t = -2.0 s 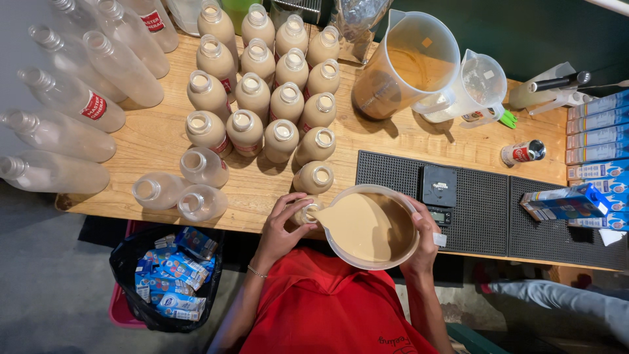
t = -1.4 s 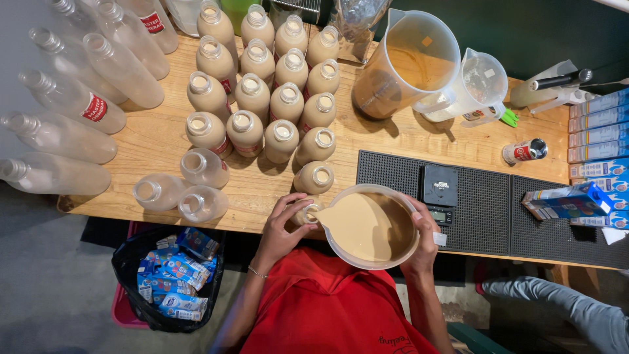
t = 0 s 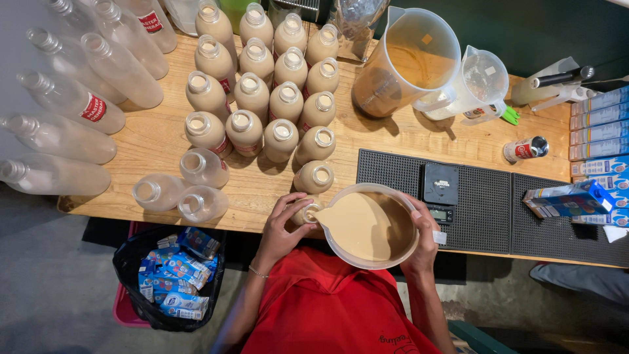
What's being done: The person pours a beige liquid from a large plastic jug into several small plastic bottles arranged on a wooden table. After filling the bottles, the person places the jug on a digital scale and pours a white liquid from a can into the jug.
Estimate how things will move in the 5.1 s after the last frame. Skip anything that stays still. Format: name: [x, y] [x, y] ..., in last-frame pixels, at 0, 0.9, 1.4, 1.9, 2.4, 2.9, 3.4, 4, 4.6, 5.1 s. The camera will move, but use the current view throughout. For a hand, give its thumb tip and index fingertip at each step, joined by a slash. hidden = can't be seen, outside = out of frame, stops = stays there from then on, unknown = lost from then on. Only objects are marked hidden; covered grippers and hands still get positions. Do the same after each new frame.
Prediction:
translucent plastic measuring jug: [371, 226] [371, 224] [368, 218] [365, 217] [367, 217] [368, 216] [369, 215] [366, 218] [337, 234] [334, 241]
small frosted plastic bottle: [307, 212] [306, 214] [309, 215] [308, 214] [291, 202] [283, 170] stops
small frosted plastic bottle: [203, 205] [203, 205] [203, 205] [203, 205] [203, 205] [203, 205] [203, 205] [203, 205] [228, 209] [273, 217]
left hand: [318, 230]/[313, 205] [318, 230]/[314, 205] [327, 230]/[317, 204] [331, 225]/[319, 206] [309, 213]/[293, 195] [298, 177]/[283, 161] [300, 179]/[283, 158] [240, 212]/[209, 205] [249, 219]/[223, 202] [283, 233]/[277, 207]
right hand: [417, 220]/[401, 200] [418, 218]/[400, 198] [411, 216]/[396, 198] [408, 214]/[393, 195] [408, 214]/[392, 195] [417, 215]/[391, 199] [413, 213]/[398, 186] [408, 221]/[393, 195] [381, 229]/[374, 209] [380, 250]/[372, 221]

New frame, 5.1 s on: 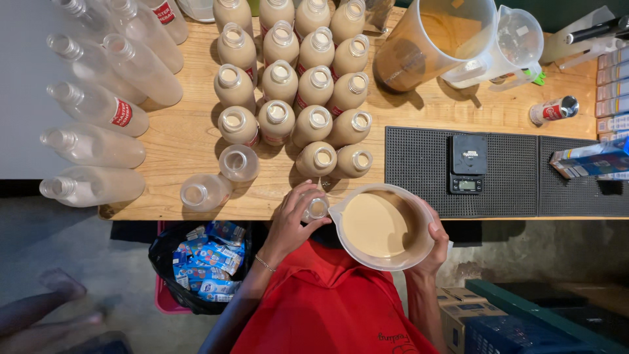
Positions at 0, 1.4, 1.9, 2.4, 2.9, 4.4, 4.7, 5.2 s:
translucent plastic measuring jug: [383, 227] [395, 221] stops
left hand: [333, 224]/[325, 199] [342, 230]/[341, 202] stops
right hand: [433, 232]/[419, 204] [444, 219]/[425, 193] stops

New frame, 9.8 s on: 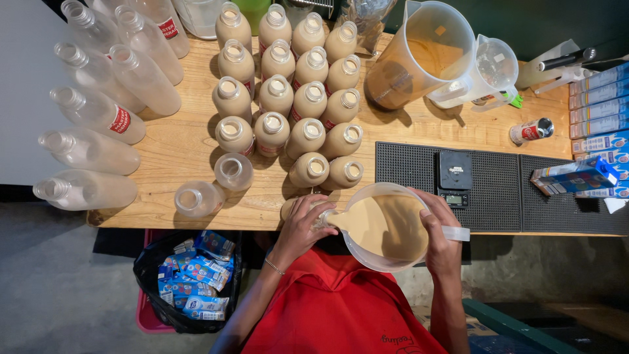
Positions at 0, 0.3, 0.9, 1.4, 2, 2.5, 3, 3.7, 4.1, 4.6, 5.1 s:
translucent plastic measuring jug: [385, 227] [385, 227] [385, 227] [385, 227] [384, 226] [379, 225] [375, 226] [373, 225] [371, 225] [367, 221] [368, 218]
small frosted plastic bottle: [311, 215] [311, 216] [312, 216] [311, 216] [311, 215] [313, 217] [309, 220] [304, 217] [305, 224] [317, 228] [318, 226]
left hand: [338, 238]/[335, 211] [339, 239]/[336, 211] [339, 238]/[336, 211] [339, 239]/[336, 211] [337, 238]/[333, 210] [331, 237]/[327, 210] [323, 238]/[318, 210] [324, 233]/[301, 205] [321, 244]/[303, 210] [325, 247]/[318, 214] [323, 247]/[321, 212]
right hand: [425, 217]/[411, 196] [425, 217]/[410, 196] [425, 217]/[411, 194] [424, 218]/[410, 194] [424, 216]/[409, 193] [424, 216]/[408, 193] [419, 222]/[405, 201] [417, 224]/[402, 203] [418, 226]/[403, 205] [409, 224]/[394, 202] [408, 219]/[390, 197]

